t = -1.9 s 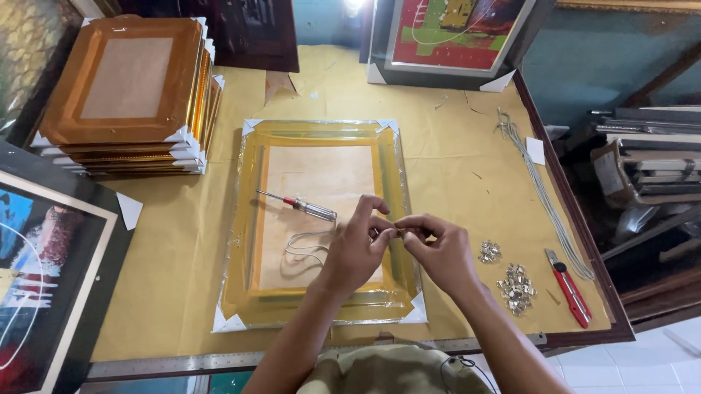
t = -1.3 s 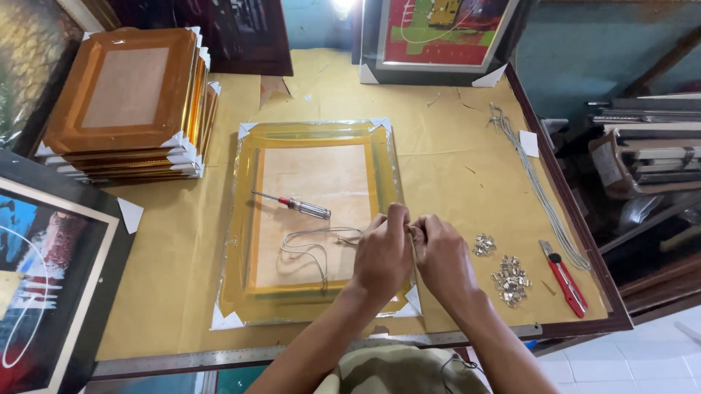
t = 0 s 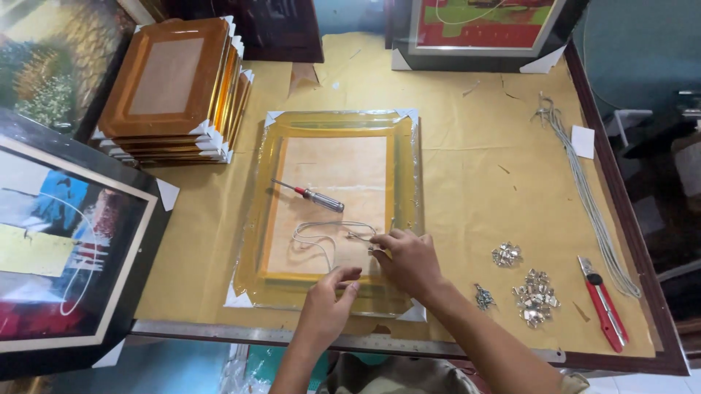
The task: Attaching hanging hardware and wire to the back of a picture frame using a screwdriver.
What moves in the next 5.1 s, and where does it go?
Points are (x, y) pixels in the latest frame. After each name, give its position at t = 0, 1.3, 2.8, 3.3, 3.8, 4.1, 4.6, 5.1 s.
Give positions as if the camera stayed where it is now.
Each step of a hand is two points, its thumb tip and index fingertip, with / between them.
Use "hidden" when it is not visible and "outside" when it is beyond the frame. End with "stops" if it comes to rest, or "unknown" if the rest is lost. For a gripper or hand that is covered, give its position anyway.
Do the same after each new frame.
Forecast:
small metal hanger ring: (371, 251) (344, 242) stops
left hand: (357, 283)/(362, 270) (346, 242)/(350, 236) (349, 242)/(348, 235) (356, 242)/(354, 237) stops
right hand: (372, 250)/(372, 242) (355, 245)/(354, 234) (357, 240)/(353, 236) (358, 246)/(352, 238) (358, 247)/(355, 239) (359, 246)/(355, 242) stops

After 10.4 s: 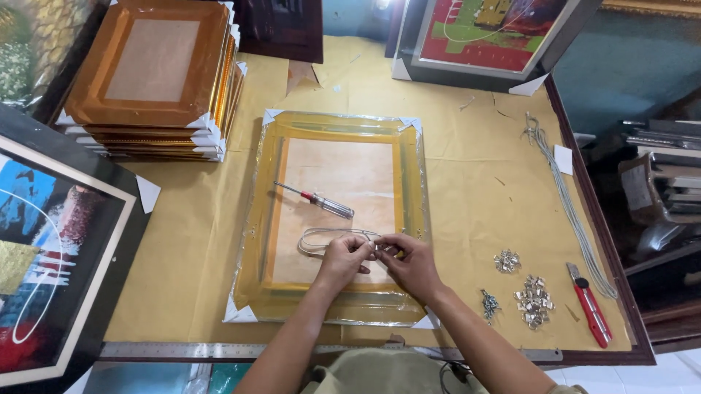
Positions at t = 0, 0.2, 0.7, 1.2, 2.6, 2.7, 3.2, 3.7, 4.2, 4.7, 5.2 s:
left hand: (374, 244)/(374, 248) (374, 244)/(374, 248) (376, 248)/(369, 238) (376, 247)/(363, 235) (373, 248)/(375, 242) (372, 249)/(375, 242) (374, 247)/(376, 238) (376, 250)/(378, 241) (372, 253)/(379, 245) (360, 253)/(375, 247) (379, 258)/(381, 249)
right hand: (375, 251)/(374, 240) (377, 253)/(379, 243) (375, 255)/(377, 241) (379, 254)/(379, 241) (385, 247)/(384, 242) (383, 242)/(383, 236) (389, 243)/(386, 234) (386, 244)/(382, 238) (383, 254)/(381, 242) (386, 253)/(387, 242) (383, 251)/(391, 246)

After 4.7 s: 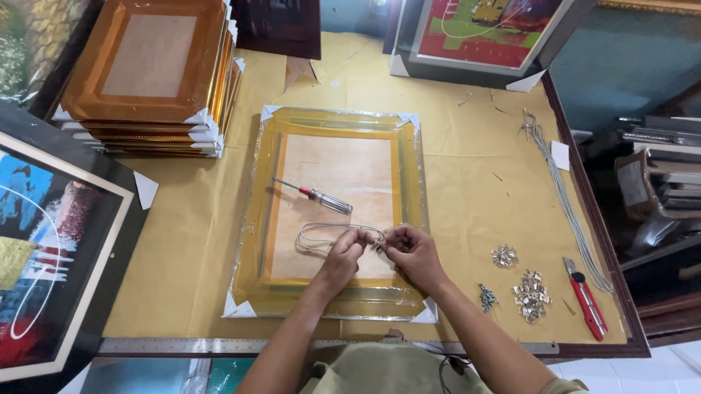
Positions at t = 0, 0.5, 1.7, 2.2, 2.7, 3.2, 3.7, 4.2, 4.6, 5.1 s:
small metal hanger ring: (379, 246) (382, 248) (521, 255) (551, 245) (475, 245) (388, 248) (341, 241) (334, 260) (336, 273) (407, 274)
left hand: (359, 247)/(373, 242) (378, 252)/(380, 244) (487, 260)/(481, 246) (472, 269)/(464, 256) (447, 257)/(443, 239) (378, 257)/(387, 244) (334, 248)/(335, 233) (324, 265)/(327, 244) (323, 281)/(325, 257) (396, 272)/(390, 255)
right hand: (384, 247)/(386, 236) (381, 245)/(389, 240) (524, 255)/(536, 258) (555, 249)/(548, 242) (484, 254)/(477, 246) (399, 254)/(391, 242) (353, 249)/(352, 230) (345, 266)/(350, 248) (337, 276)/(348, 263) (412, 275)/(428, 277)

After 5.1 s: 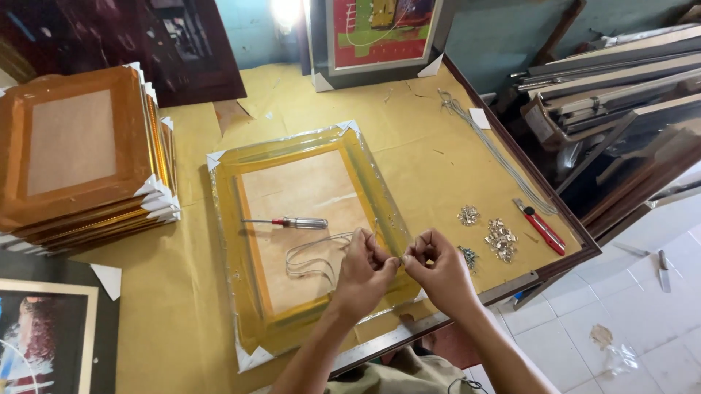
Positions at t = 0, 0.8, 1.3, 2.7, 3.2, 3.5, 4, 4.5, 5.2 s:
screwdriver with clear and red handle: (291, 222) (291, 222) (291, 222) (291, 222) (294, 221) (296, 221) (299, 220) (402, 226) (439, 221)
gray hanging cord: (314, 257) (314, 257) (318, 257) (509, 146) (529, 147) (541, 135) hidden hidden hidden
small metal hanger ring: (402, 259) (505, 192) hidden hidden hidden hidden hidden hidden hidden
left hand: (392, 262)/(381, 249) (472, 215)/(462, 210) (374, 266)/(353, 259) (441, 92)/(441, 96) (472, 89)/(476, 95) (460, 100)/(460, 103) (318, 218)/(306, 210) (411, 229)/(412, 223) (246, 297)/(221, 292)
right hand: (406, 259)/(420, 255) (507, 194)/(510, 195) (461, 191)/(466, 201) (593, 193)/(589, 192) (585, 181)/(579, 181) (601, 170)/(585, 177) (453, 207)/(437, 205) (408, 253)/(407, 233) (409, 242)/(412, 230)

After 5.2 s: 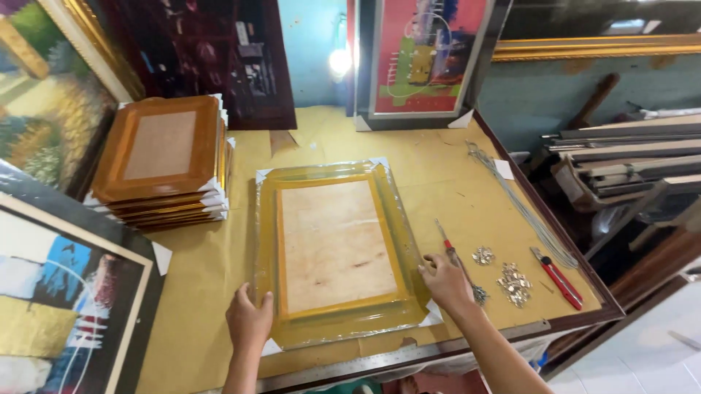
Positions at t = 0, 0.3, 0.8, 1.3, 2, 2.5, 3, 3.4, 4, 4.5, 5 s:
plastic-wrapped picture frame with flower painting: (336, 247) (335, 245) (353, 133) (224, 197) outside (4, 313) (28, 301) stops
left hand: (267, 293)/(246, 285) (264, 288)/(254, 285) (207, 141)/(224, 146) (11, 322)/outside outside outside (196, 322)/(170, 302) (323, 295)/(324, 279) (345, 291)/(337, 273) (344, 289)/(336, 272) (344, 281)/(332, 275)
right hand: (420, 267)/(426, 258) (406, 260)/(414, 251) (472, 72)/(450, 97) (316, 59)/(311, 78) outside outside (170, 236)/(177, 230) (378, 263)/(375, 255) (404, 282)/(401, 261) (408, 281)/(402, 260) (408, 280)/(404, 269)

